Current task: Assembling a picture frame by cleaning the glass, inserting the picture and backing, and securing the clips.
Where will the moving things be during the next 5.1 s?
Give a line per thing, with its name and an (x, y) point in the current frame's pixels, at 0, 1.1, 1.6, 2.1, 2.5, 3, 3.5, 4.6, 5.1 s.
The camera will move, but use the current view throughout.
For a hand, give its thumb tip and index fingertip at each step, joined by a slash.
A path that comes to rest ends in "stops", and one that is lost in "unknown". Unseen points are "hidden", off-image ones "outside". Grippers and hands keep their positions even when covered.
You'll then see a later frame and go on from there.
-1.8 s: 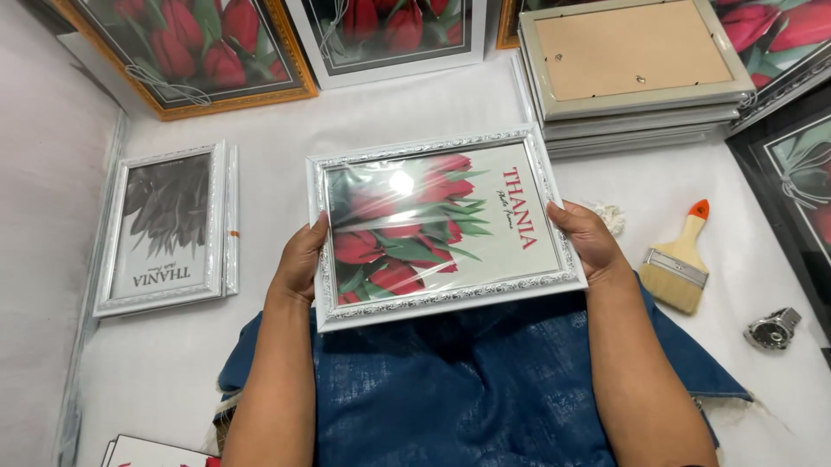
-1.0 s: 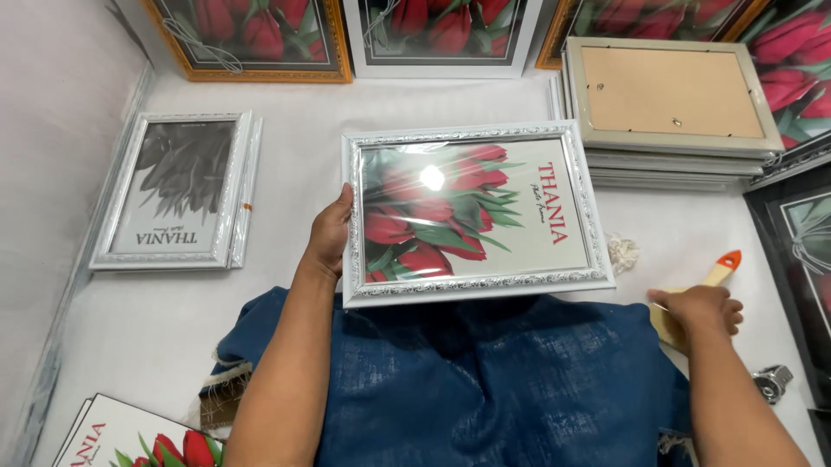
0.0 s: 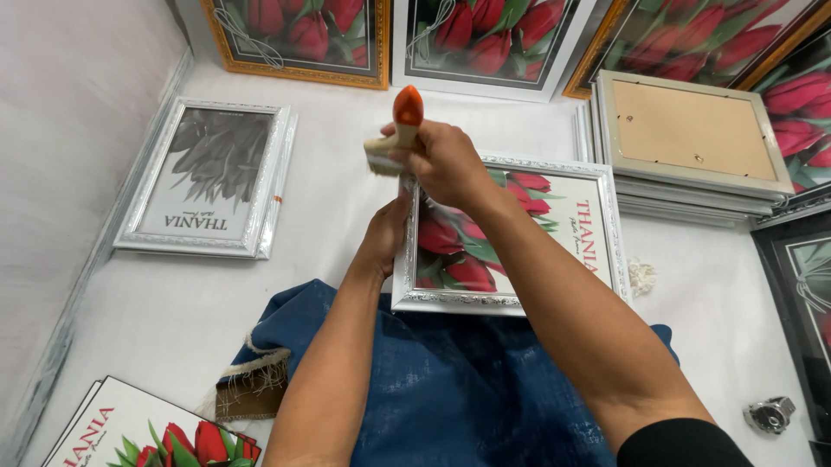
white picture frame with red tulip print: (509, 236) (494, 239) (499, 245) (497, 240) (489, 235) (501, 232) (490, 235) (666, 165) (655, 120)
wooden paintbrush with orange tip: (396, 140) (733, 239) (466, 165) (711, 153) (724, 337) (695, 361) stops
left hand: (400, 194)/(420, 205) (398, 189)/(419, 201) (406, 198)/(426, 205) (398, 196)/(424, 201) (401, 193)/(422, 205) (394, 195)/(421, 201) (386, 201)/(415, 206) (646, 116)/(649, 119) (647, 70)/(634, 76)
right hand: (387, 154)/(384, 138) (727, 226)/(768, 204) (469, 153)/(474, 127) (701, 154)/(718, 128) (740, 345)/(729, 310) (715, 326)/(730, 325) (634, 273)/(616, 249) outside outside

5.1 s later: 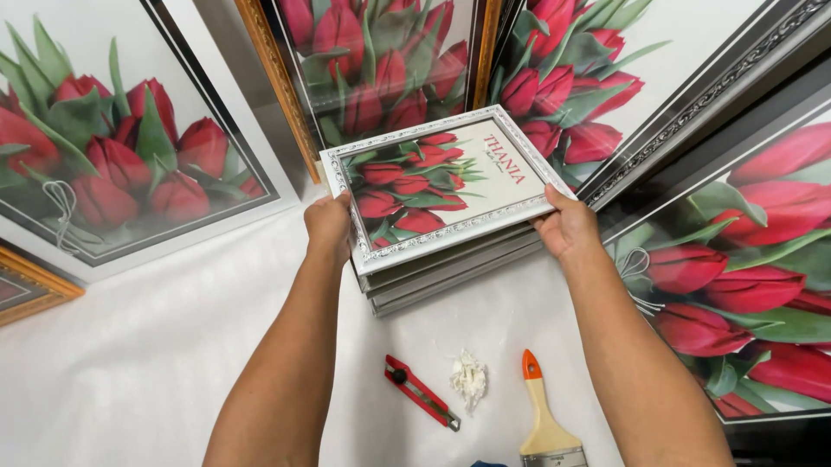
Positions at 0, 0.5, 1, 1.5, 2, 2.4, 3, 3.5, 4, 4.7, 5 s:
white picture frame with red tulip print: (441, 182) (440, 188) (467, 210) stops
white picture frame with grey tulip print: outside outside outside outside outside outside outside outside (146, 424) (330, 396) (335, 405)
left hand: (347, 191)/(345, 196) (357, 208)/(341, 208) (265, 350)/(245, 354) outside outside outside outside outside outside (194, 457)/(164, 451) outside/(170, 451)
right hand: (547, 178)/(547, 179) (536, 205)/(562, 229) (484, 289)/(493, 289) (185, 417)/(197, 401) outside outside outside outside (132, 438)/(133, 404) (381, 389)/(393, 366) (381, 407)/(402, 374)

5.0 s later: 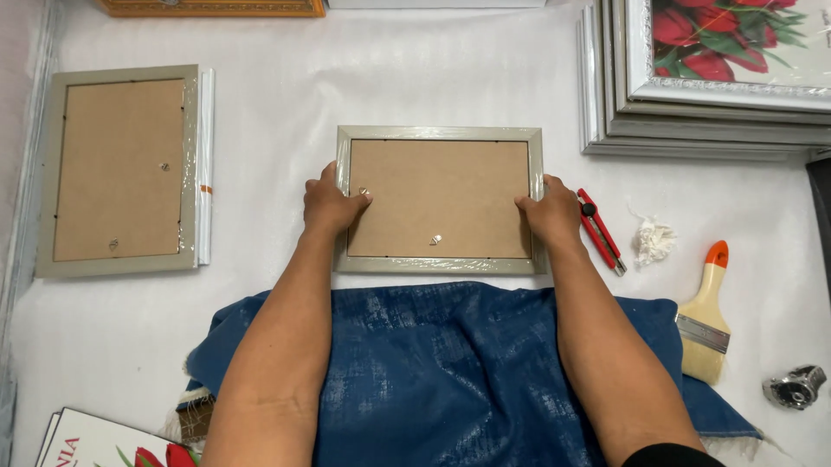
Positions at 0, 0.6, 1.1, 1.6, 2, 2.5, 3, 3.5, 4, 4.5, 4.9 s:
white picture frame with grey tulip print: (439, 198) (441, 195) (441, 200) (454, 189) (459, 187) (457, 186) (459, 180) (461, 179) (459, 186) (459, 193) (459, 196)
red utility knife: (600, 232) (600, 232) (600, 232) (599, 193) (483, 140) (333, 144) (332, 212) (348, 258) (352, 223) (361, 161) (393, 160)
left hand: (367, 200)/(334, 166) (370, 219)/(332, 186) (377, 226)/(340, 189) (365, 223)/(337, 186) (361, 220)/(345, 197) (344, 213)/(342, 198) (351, 208)/(342, 198) (355, 208)/(342, 199) (357, 210)/(341, 202) (357, 210)/(344, 203) (360, 210)/(348, 202)
right hand: (518, 202)/(544, 182) (521, 213)/(546, 175) (524, 215)/(544, 176) (596, 210)/(622, 190) (502, 131)/(511, 112) (358, 150)/(360, 124) (359, 217)/(358, 193) (368, 260)/(368, 237) (376, 232)/(372, 207) (383, 187)/(365, 179) (412, 184)/(392, 176)

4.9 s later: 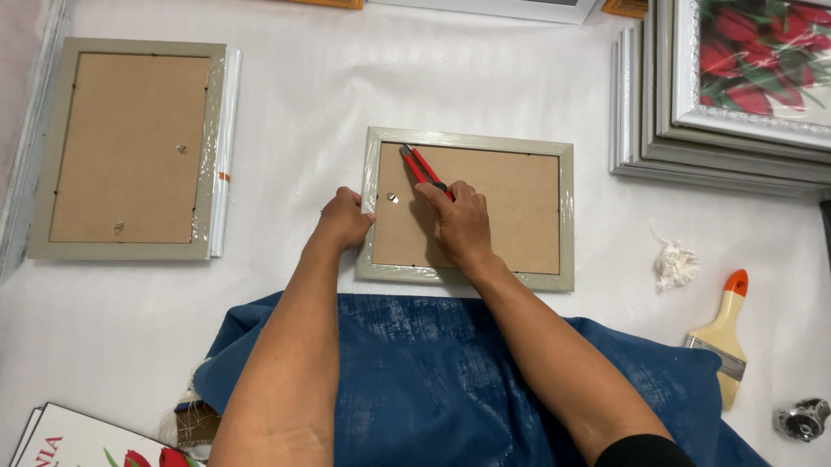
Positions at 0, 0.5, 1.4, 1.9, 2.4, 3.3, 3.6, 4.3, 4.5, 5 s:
red utility knife: (426, 174) (454, 174) (524, 182) (578, 187) (558, 188) (548, 228) (552, 262) (559, 266) (587, 224) (422, 211)
right hand: (436, 199)/(416, 188) (463, 197)/(446, 188) (530, 203)/(514, 190) (581, 211)/(566, 192) (552, 217)/(554, 193) (532, 250)/(548, 240) (535, 283)/(560, 275) (549, 229)/(578, 248) (585, 209)/(593, 214) (415, 206)/(429, 197)

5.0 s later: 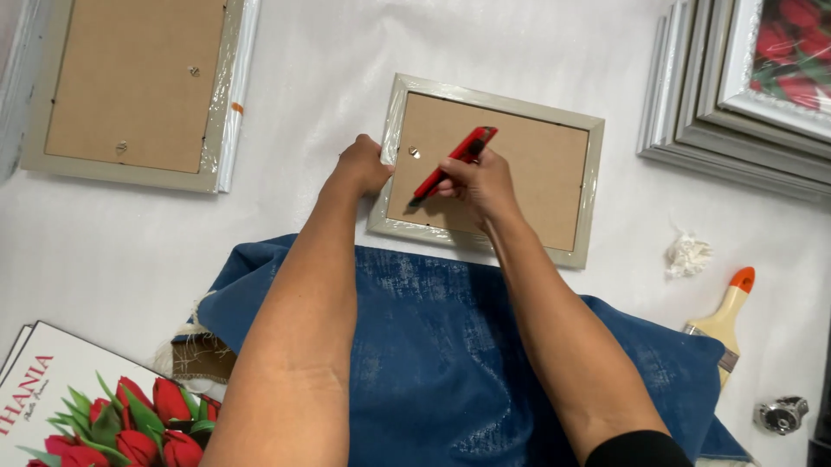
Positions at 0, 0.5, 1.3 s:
red utility knife: (452, 167) (428, 172) (510, 185)
right hand: (444, 161)/(459, 155) (416, 169)/(430, 162) (497, 182)/(509, 175)

